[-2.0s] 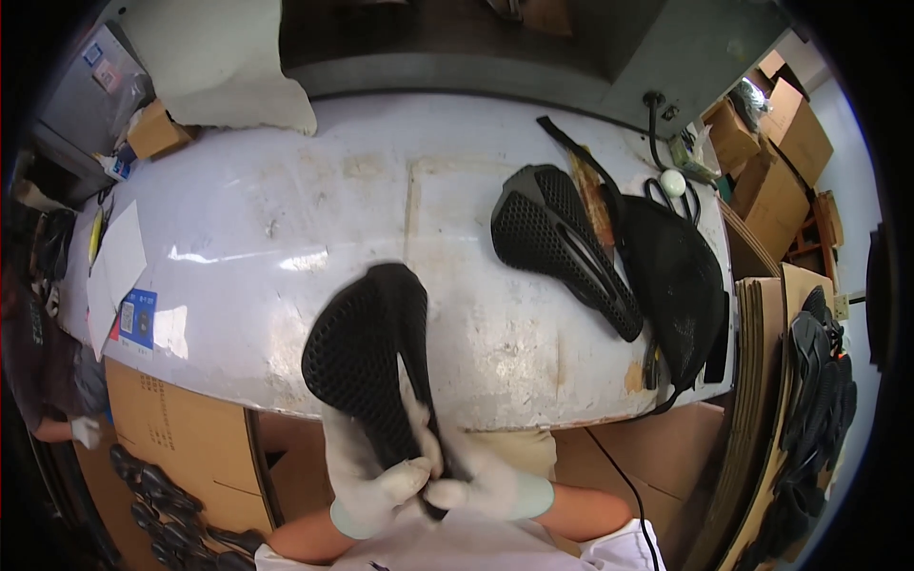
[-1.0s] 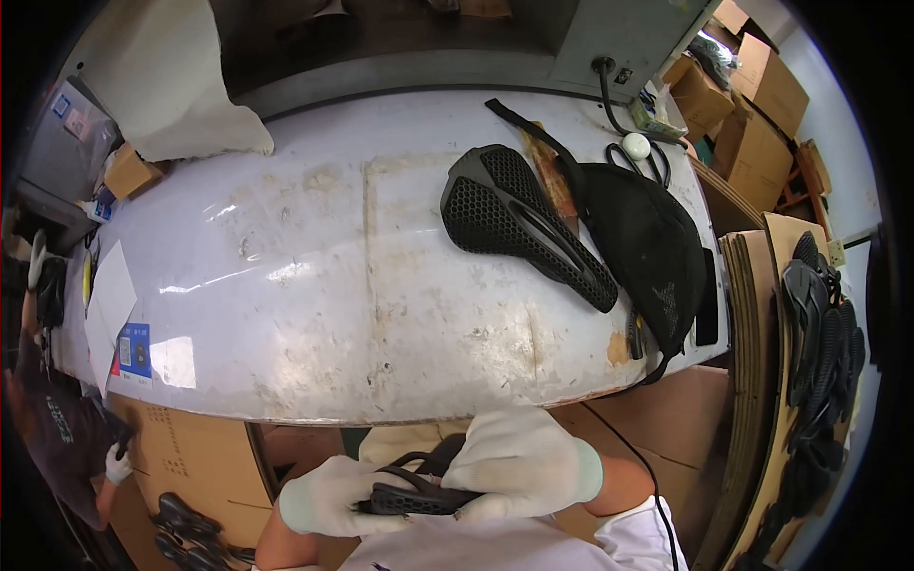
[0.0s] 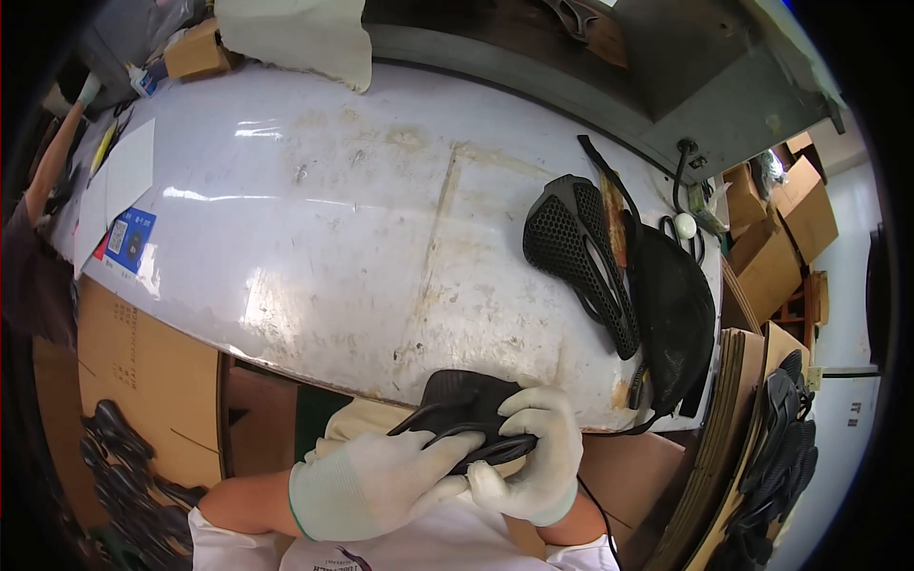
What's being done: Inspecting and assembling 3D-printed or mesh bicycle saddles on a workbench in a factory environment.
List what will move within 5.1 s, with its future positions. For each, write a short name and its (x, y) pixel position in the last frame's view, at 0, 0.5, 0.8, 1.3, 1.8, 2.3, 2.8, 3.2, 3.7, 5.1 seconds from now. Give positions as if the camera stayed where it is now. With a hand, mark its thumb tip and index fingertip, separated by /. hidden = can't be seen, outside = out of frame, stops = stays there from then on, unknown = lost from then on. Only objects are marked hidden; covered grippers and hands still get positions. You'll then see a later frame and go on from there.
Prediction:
black mesh bicycle saddle: (460, 425) (464, 424) (460, 423) (459, 423) (458, 423) (462, 425) (412, 416) (359, 440) (437, 448) (451, 488)
left hand: (459, 487)/(474, 435) (468, 487)/(471, 443) (462, 481)/(466, 444) (464, 490)/(467, 444) (461, 489)/(465, 442) (445, 485)/(449, 450) (233, 452)/(279, 315) (389, 507)/(356, 359) (456, 429)/(436, 402) (450, 465)/(440, 450)
right hand: (457, 469)/(504, 416) (482, 466)/(499, 439) (496, 466)/(498, 439) (468, 471)/(494, 441) (468, 483)/(494, 436) (484, 482)/(496, 442) (503, 432)/(504, 416) (425, 483)/(432, 428) (420, 464)/(451, 406) (462, 470)/(467, 459)

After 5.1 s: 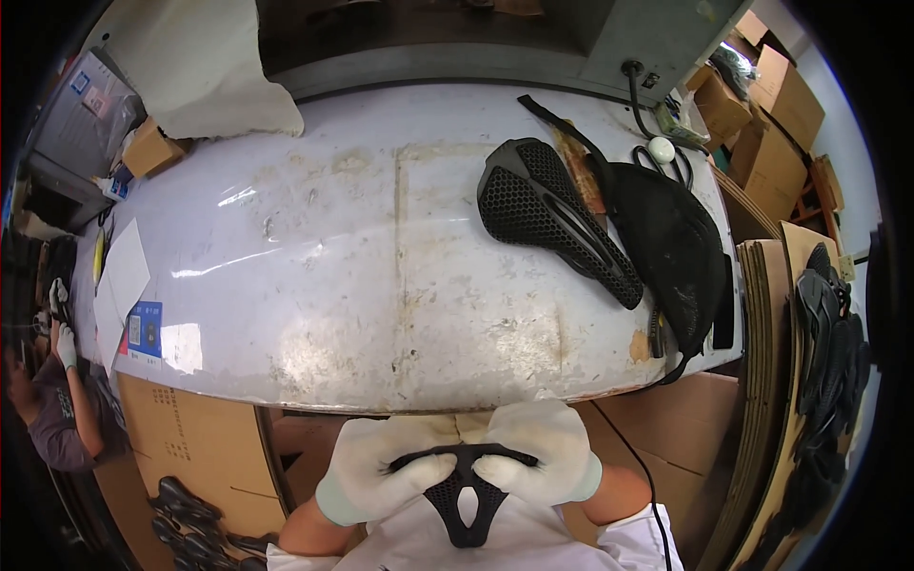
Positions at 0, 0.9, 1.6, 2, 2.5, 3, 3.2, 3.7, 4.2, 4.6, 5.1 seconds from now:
black mesh bicycle saddle: (466, 485) (447, 469) (441, 468) (442, 469) (455, 470) (472, 421) (550, 415) (421, 272) (403, 181) stops
smooth black saddle shell: outside outside outside outside outside outside outside outside outside (341, 3) (271, 253)
left hand: (456, 463)/(449, 449) (457, 474)/(442, 428) (469, 478)/(453, 437) (465, 472)/(449, 445) (458, 444)/(439, 446) (441, 452)/(432, 414) (498, 457)/(517, 410) (347, 303)/(335, 268) (328, 182)/(307, 157) (314, 25)/(327, 30) (260, 354)/(268, 335)
right hand: (471, 465)/(480, 452) (484, 466)/(477, 414) (491, 468)/(501, 429) (486, 470)/(498, 429) (517, 425)/(493, 424) (540, 373)/(466, 382) (566, 368)/(506, 361) (524, 324)/(523, 295) (568, 344)/(566, 324) (569, 346)/(563, 331) (542, 340)/(542, 319)

